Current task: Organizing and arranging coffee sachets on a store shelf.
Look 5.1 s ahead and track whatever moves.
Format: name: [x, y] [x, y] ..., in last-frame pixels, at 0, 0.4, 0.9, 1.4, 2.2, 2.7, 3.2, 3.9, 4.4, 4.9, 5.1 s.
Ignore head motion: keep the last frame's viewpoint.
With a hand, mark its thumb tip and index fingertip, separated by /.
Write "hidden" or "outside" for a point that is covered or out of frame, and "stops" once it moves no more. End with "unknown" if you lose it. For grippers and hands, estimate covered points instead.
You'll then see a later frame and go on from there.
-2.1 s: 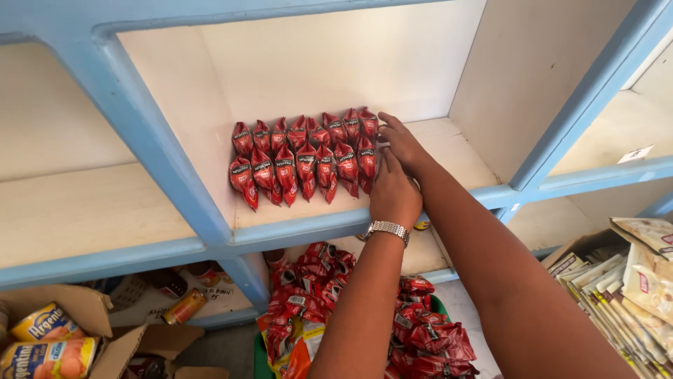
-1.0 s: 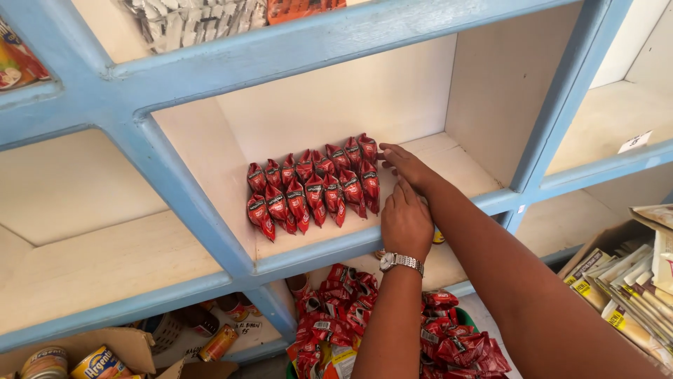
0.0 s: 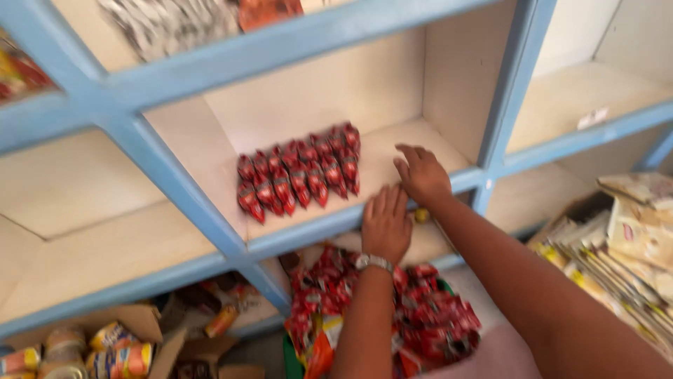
red coffee sachet: hidden hidden hidden hidden hidden hidden hidden [337, 301] [338, 264] [338, 267] [341, 271]
left hand: [408, 216]/[402, 189] [398, 295]/[404, 272] outside/[388, 364] outside outside unknown
right hand: [398, 160]/[400, 144] [398, 196]/[398, 177] [358, 244]/[342, 219] [359, 320]/[338, 305] [368, 352]/[344, 337] outside outside [349, 311]/[328, 297] [358, 271]/[351, 251] [362, 253]/[349, 257] [363, 250]/[354, 262]

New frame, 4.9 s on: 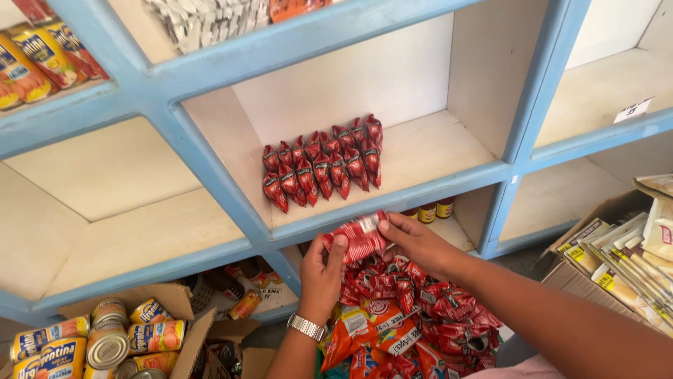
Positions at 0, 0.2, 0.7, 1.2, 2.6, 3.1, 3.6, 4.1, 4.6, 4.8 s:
red coffee sachet: [357, 238] [361, 242] [369, 237] [362, 231] [400, 157] [391, 156] [382, 147] [379, 142] stops
left hand: [342, 239]/[346, 242] [344, 241]/[347, 247] [356, 246]/[359, 239] [344, 242]/[348, 248] [397, 180]/[391, 165] [395, 177]/[388, 163] [392, 172]/[387, 156] [391, 172]/[385, 154] stops
right hand: [382, 224]/[369, 228] [383, 222]/[374, 234] [389, 211]/[385, 225] [388, 215]/[392, 220] [409, 189]/[412, 162] [407, 160]/[405, 156] [391, 152]/[392, 145] [389, 153]/[390, 140] stops

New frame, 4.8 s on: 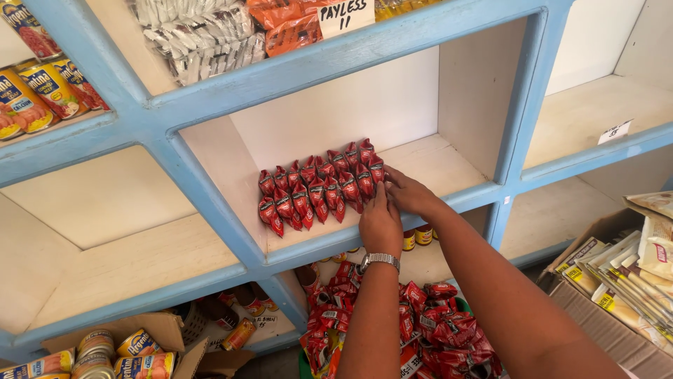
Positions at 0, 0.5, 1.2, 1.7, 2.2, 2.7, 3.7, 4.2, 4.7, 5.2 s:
red coffee sachet: hidden hidden [398, 306] [393, 306] [361, 264] [348, 243] [348, 243] [357, 239] [366, 240] [386, 226]
left hand: [391, 200]/[381, 181] [393, 205]/[383, 183] [400, 305]/[389, 297] [394, 311]/[384, 310] [344, 265]/[344, 262] [324, 247]/[330, 250] [319, 242]/[323, 243] [334, 250]/[330, 245] [344, 254]/[340, 248] [377, 243]/[368, 231]
right hand: [387, 184]/[383, 165] [393, 180]/[399, 160] [404, 190]/[407, 164] [372, 248]/[363, 243] [377, 252]/[369, 241] [373, 243]/[376, 245] [378, 242]/[375, 241] [382, 230]/[380, 229] [387, 222]/[387, 222] [402, 205]/[399, 201]

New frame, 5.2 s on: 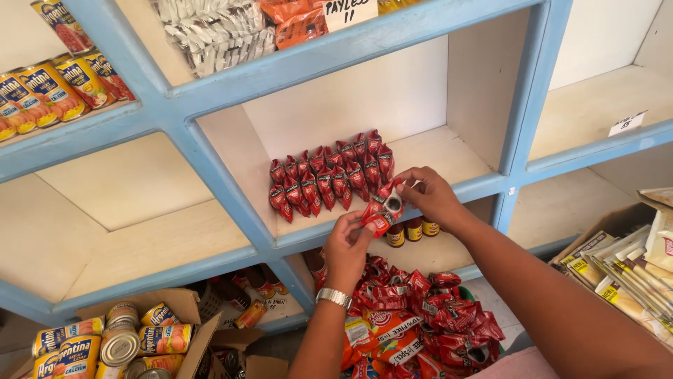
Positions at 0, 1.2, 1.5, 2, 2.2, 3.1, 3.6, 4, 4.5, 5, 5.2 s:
red coffee sachet: [383, 208] [417, 148] [400, 147] [381, 140] [377, 137] [373, 135] [378, 134] [385, 142] stops
left hand: [373, 225]/[365, 214] [434, 176]/[424, 164] [433, 179]/[419, 165] [430, 186]/[407, 163] [429, 187]/[404, 162] [427, 182]/[402, 163] [425, 181]/[402, 162] [430, 188]/[419, 171] [450, 243]/[437, 205] [389, 366]/[414, 339] [391, 363]/[413, 350]
right hand: [399, 189]/[397, 185] [429, 163]/[429, 152] [415, 163]/[416, 153] [400, 158]/[401, 147] [398, 154]/[398, 143] [393, 142]/[387, 132] [395, 140]/[397, 131] [412, 137]/[419, 126] [412, 178]/[414, 157] [390, 238]/[378, 204] [381, 274]/[359, 251]

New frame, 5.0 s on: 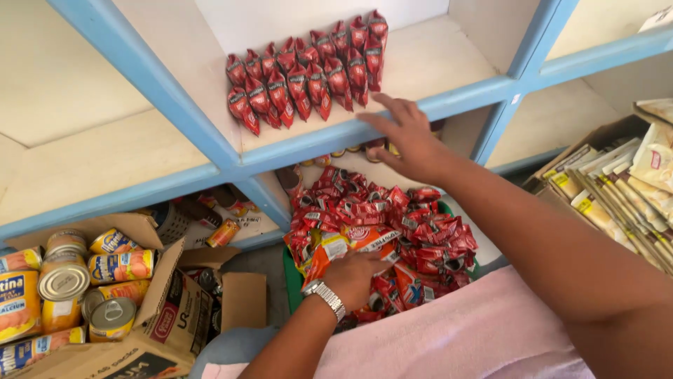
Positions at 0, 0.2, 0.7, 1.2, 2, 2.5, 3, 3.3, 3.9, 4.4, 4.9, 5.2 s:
red coffee sachet: hidden hidden [351, 217] [343, 177] [350, 155] [343, 161] [349, 186] [343, 188] [351, 197] [365, 168] [351, 170] [355, 175]
left hand: [365, 287]/[391, 262] [367, 284]/[389, 272] [345, 226]/[342, 206] [315, 179]/[313, 170] [316, 183]/[327, 185] [307, 178]/[311, 178] [322, 182]/[326, 182] [320, 178]/[322, 178] [331, 183]/[328, 181] [356, 198]/[351, 182] [335, 202]/[325, 185] [330, 203]/[325, 184]
right hand: [374, 156]/[362, 115] [361, 197]/[337, 171] [357, 199]/[338, 176] [363, 157]/[365, 165] [374, 141]/[379, 147] [371, 158]/[376, 155] [356, 174]/[349, 163] [352, 178]/[349, 158] [353, 173]/[356, 172] [388, 134]/[387, 143] [390, 153]/[383, 150] [392, 159]/[390, 155]

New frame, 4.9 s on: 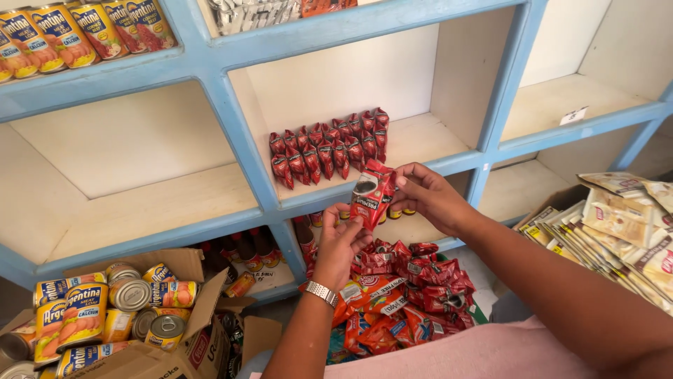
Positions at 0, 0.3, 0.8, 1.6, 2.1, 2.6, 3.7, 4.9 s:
red coffee sachet: [371, 195] [375, 198] [377, 182] [315, 122] [278, 121] [268, 130] [269, 126] [270, 123]
left hand: [359, 220]/[350, 209] [356, 219]/[351, 207] [362, 211]/[357, 204] [312, 146]/[308, 142] [293, 153]/[283, 137] [292, 151]/[275, 135] [299, 150]/[279, 136] [327, 215]/[329, 200]
right hand: [401, 179]/[395, 178] [402, 184]/[400, 182] [394, 171]/[393, 172] [324, 122]/[325, 116] [284, 131]/[290, 115] [276, 133]/[276, 126] [285, 134]/[282, 121] [388, 239]/[380, 236]

